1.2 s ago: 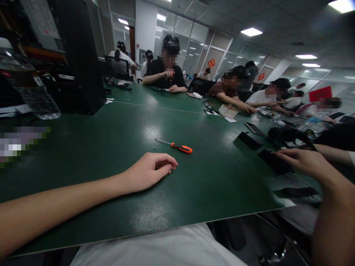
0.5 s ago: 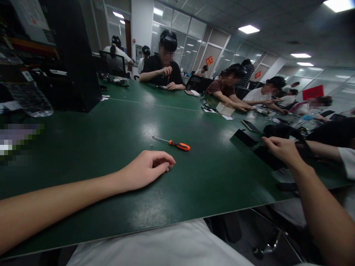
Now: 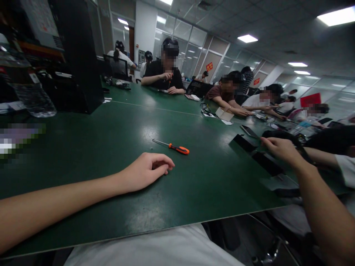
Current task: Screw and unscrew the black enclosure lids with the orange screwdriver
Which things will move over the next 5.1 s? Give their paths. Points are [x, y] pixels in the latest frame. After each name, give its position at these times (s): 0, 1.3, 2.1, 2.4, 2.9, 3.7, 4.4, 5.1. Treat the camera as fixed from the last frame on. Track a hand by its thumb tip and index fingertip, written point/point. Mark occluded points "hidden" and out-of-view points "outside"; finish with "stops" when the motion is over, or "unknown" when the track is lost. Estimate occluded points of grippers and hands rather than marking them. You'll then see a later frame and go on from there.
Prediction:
orange and black screwdriver: [175, 148] [181, 180] [199, 130] [186, 129] [183, 130] [181, 132] [174, 141] [171, 141]
black enclosure box: [243, 144] [165, 163] [165, 164] [165, 164] [165, 164] [162, 163] [164, 163] [165, 163]
black enclosure lid: [245, 141] [165, 159] stops
left hand: [170, 167]/[174, 168] [164, 166]/[166, 155] [167, 165]/[168, 155] [167, 164]/[168, 155] [167, 165]/[168, 155] [163, 170]/[164, 155] [164, 169]/[164, 158] [165, 161]/[171, 153]
right hand: [258, 141]/[262, 147] [186, 180]/[180, 162] [202, 121]/[202, 117] [187, 123]/[186, 123] [185, 124]/[184, 123] [184, 134]/[172, 131] [177, 140]/[170, 144] [177, 146]/[164, 143]

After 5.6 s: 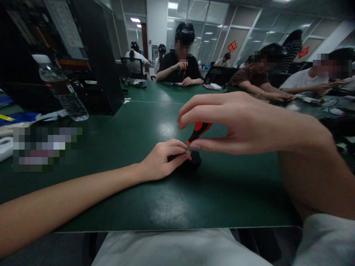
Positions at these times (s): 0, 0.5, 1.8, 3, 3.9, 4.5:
orange and black screwdriver: [194, 137] [195, 139] [198, 141] [231, 148] [221, 147] [225, 152]
left hand: [188, 156]/[191, 162] [188, 157]/[191, 162] [201, 169]/[192, 157] [198, 169]/[194, 157] [201, 174]/[194, 158] [201, 174]/[193, 157]
right hand: [196, 144]/[184, 135] [187, 135]/[194, 129] [190, 139]/[176, 139] [226, 141]/[244, 147] [215, 139]/[223, 149] [211, 144]/[223, 157]

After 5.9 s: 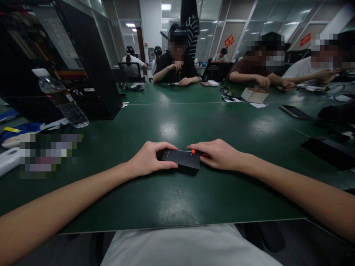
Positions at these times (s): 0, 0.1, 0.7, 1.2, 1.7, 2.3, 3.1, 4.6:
black enclosure box: [183, 163] [183, 163] [184, 164] [183, 163] [182, 163] [182, 163] [182, 166] [278, 130]
black enclosure lid: [183, 158] [183, 158] [184, 160] [182, 159] [182, 158] [181, 159] [181, 148] [177, 143]
left hand: [179, 168]/[178, 153] [179, 168]/[178, 153] [182, 168]/[180, 155] [182, 169]/[179, 156] [182, 170]/[180, 154] [182, 168]/[181, 154] [175, 142]/[176, 146] [170, 141]/[172, 138]
right hand: [198, 156]/[188, 149] [200, 155]/[192, 150] [203, 151]/[197, 148] [194, 171]/[189, 160] [196, 166]/[191, 160] [196, 167]/[191, 161] [192, 162]/[191, 157] unknown

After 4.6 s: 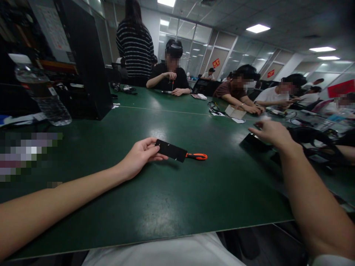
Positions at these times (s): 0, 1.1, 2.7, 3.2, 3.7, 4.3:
black enclosure lid: [170, 151] [259, 137] hidden [250, 144] stops
black enclosure box: [277, 159] [277, 159] [277, 159] [277, 159] [221, 166] [177, 172]
left hand: [162, 148]/[164, 145] [170, 161]/[174, 160] [171, 165]/[175, 166] [171, 164]/[175, 164] [173, 168]/[176, 159] [178, 180]/[183, 162]

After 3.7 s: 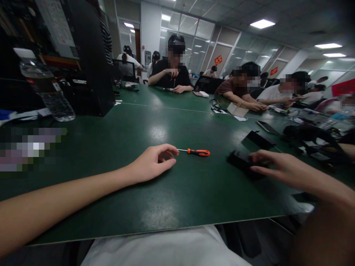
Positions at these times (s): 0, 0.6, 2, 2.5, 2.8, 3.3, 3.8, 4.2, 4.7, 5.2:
orange and black screwdriver: [195, 152] [195, 152] hidden hidden hidden [203, 125] [196, 127] [193, 128] [191, 128] [185, 135]
black enclosure box: [225, 163] [180, 167] [174, 160] stops
left hand: [177, 163]/[179, 155] [182, 175]/[186, 158] unknown

